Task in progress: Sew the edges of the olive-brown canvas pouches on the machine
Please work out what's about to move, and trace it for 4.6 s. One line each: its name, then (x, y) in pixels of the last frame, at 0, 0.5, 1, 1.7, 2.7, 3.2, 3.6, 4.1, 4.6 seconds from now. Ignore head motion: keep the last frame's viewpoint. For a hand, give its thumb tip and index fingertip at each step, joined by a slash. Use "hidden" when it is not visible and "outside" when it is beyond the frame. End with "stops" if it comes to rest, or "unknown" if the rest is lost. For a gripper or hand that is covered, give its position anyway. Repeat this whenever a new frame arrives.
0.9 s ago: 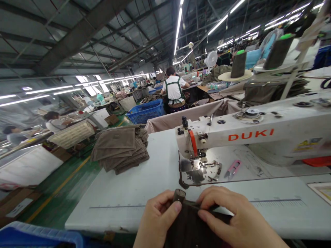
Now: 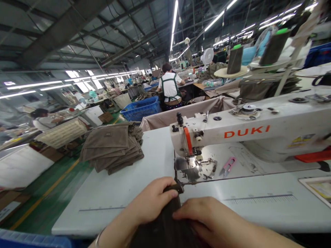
olive-brown canvas pouch: (163, 224) (162, 171) (164, 173) (164, 174) (168, 173) (167, 172) (167, 172) (169, 165) (169, 164)
left hand: (176, 191)/(178, 195) (182, 156)/(182, 156) (185, 170)/(190, 164) (186, 171)/(191, 167) (188, 188)/(193, 174) (184, 175)/(191, 168) (189, 181)/(196, 175) (190, 180)/(196, 175) (187, 179)/(193, 175)
right hand: (191, 216)/(174, 218) (192, 177)/(189, 179) (193, 181)/(188, 179) (195, 184)/(190, 182) (213, 170)/(205, 168) (202, 185)/(197, 187) (199, 192)/(199, 194) (201, 185)/(196, 188) (202, 181)/(194, 181)

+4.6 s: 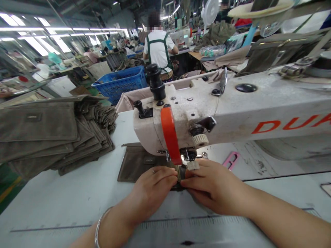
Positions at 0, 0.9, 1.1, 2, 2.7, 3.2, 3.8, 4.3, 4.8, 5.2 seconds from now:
olive-brown canvas pouch: (145, 163) (144, 158) (143, 154) (139, 144) (133, 144) hidden hidden hidden (143, 145) (163, 208)
pink thread snips: (230, 161) (230, 161) (230, 161) (230, 161) (230, 161) (235, 171) (193, 156) (196, 154) (204, 156) (221, 151)
left hand: (171, 184)/(180, 179) (175, 178)/(179, 176) (175, 172)/(178, 172) (171, 159)/(173, 158) (167, 152)/(170, 151) (166, 153)/(167, 152) (167, 154)/(170, 155) (169, 152)/(174, 150) (165, 149)/(170, 142) (162, 178)/(159, 180)
right hand: (192, 188)/(180, 188) (191, 184)/(178, 178) (189, 179)/(178, 173) (188, 177)/(177, 169) (193, 168)/(188, 170) (237, 174)/(224, 168) (192, 162)/(188, 162) (191, 160)/(187, 162) (200, 155)/(203, 155) (217, 160)/(213, 155)

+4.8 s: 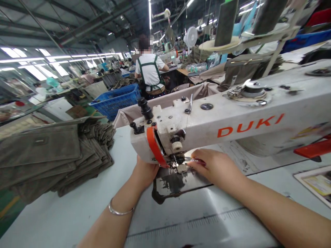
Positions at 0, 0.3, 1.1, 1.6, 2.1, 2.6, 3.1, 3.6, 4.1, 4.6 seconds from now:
olive-brown canvas pouch: (141, 157) (163, 216) (162, 218) (161, 208) (156, 209) (160, 208) (158, 198) stops
pink thread snips: (195, 161) (210, 154) (227, 156) stops
left hand: (161, 158)/(166, 152) (161, 186)/(158, 189) (169, 184)/(177, 174) (145, 208)/(137, 199) unknown
right hand: (193, 161)/(195, 160) (208, 163)/(204, 159) (185, 189)/(174, 189) (184, 191)/(177, 192) (174, 214)/(183, 210) (189, 240)/(182, 235) (188, 244)/(186, 247) (201, 247)/(187, 237) outside (207, 247)/(193, 247)

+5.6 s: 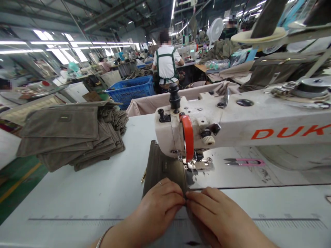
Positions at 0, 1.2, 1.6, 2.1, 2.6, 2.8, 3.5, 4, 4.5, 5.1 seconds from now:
olive-brown canvas pouch: (163, 171) (158, 156) (157, 155) (157, 154) (154, 145) (154, 145) (152, 145) (153, 145) (151, 147) (166, 194)
left hand: (181, 202)/(189, 205) (179, 174)/(183, 174) (181, 176)/(184, 176) (179, 176)/(184, 176) (175, 163)/(181, 164) (175, 162)/(180, 163) (173, 162)/(180, 162) (173, 163)/(180, 162) (173, 163)/(180, 162) (178, 191)/(189, 180)
right hand: (198, 216)/(186, 209) (197, 179)/(186, 178) (197, 179)/(186, 178) (197, 180)/(185, 177) (195, 179)/(184, 174) (194, 178)/(184, 174) (198, 170)/(194, 172) (203, 152)/(203, 155) (203, 159)/(199, 157) (202, 182)/(191, 186)

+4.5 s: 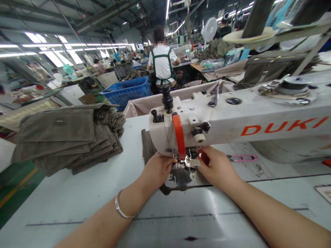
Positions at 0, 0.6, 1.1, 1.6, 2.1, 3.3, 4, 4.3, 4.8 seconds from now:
olive-brown canvas pouch: (149, 147) (164, 193) (165, 194) (159, 187) (156, 187) (151, 173) (150, 162) (149, 152) (150, 161)
left hand: (171, 162)/(178, 162) (176, 189)/(186, 178) (172, 180)/(182, 181) (179, 185)/(188, 176) (188, 203)/(189, 183) (179, 186)/(181, 176) (178, 177)/(183, 171) (171, 171)/(177, 166) (179, 175)/(183, 174)
right hand: (199, 158)/(196, 156) (199, 179)/(188, 184) (195, 186)/(188, 189) (197, 191)/(191, 194) (197, 193)/(197, 197) (197, 176)/(192, 180) (196, 179)/(185, 174) (197, 169)/(193, 170) (191, 174)/(184, 174)

